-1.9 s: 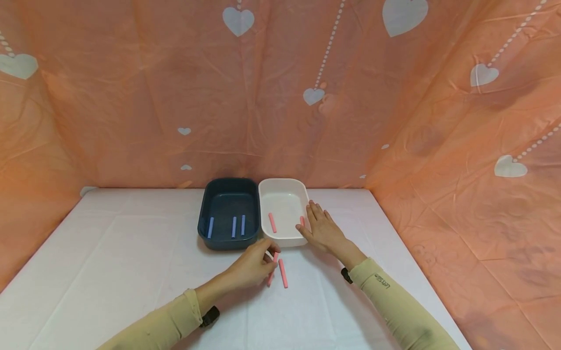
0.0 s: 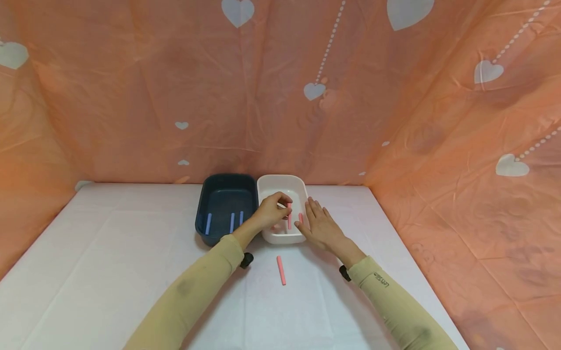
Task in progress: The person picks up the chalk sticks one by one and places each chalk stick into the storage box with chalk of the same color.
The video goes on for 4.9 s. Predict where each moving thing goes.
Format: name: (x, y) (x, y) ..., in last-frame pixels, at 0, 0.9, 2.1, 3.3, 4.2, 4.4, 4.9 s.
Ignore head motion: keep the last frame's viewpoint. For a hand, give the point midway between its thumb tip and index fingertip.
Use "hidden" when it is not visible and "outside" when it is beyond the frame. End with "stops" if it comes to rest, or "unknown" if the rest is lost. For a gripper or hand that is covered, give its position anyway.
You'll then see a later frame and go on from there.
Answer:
left hand: (288, 206) (290, 212) (293, 215) (292, 204) (284, 233) (283, 244) (281, 263)

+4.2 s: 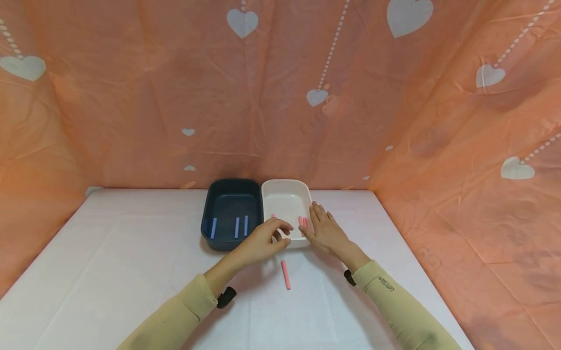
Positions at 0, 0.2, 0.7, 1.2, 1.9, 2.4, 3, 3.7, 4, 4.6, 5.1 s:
pink chalk stick: (286, 274) (286, 274) (286, 274) (286, 275) (296, 270) (296, 272) (294, 274) (290, 255) (287, 236) (287, 215) (290, 219)
left hand: (287, 237) (287, 247) (285, 267) (283, 273) (286, 274) (285, 273) (286, 273) (288, 247) (284, 226) (287, 206) (288, 210)

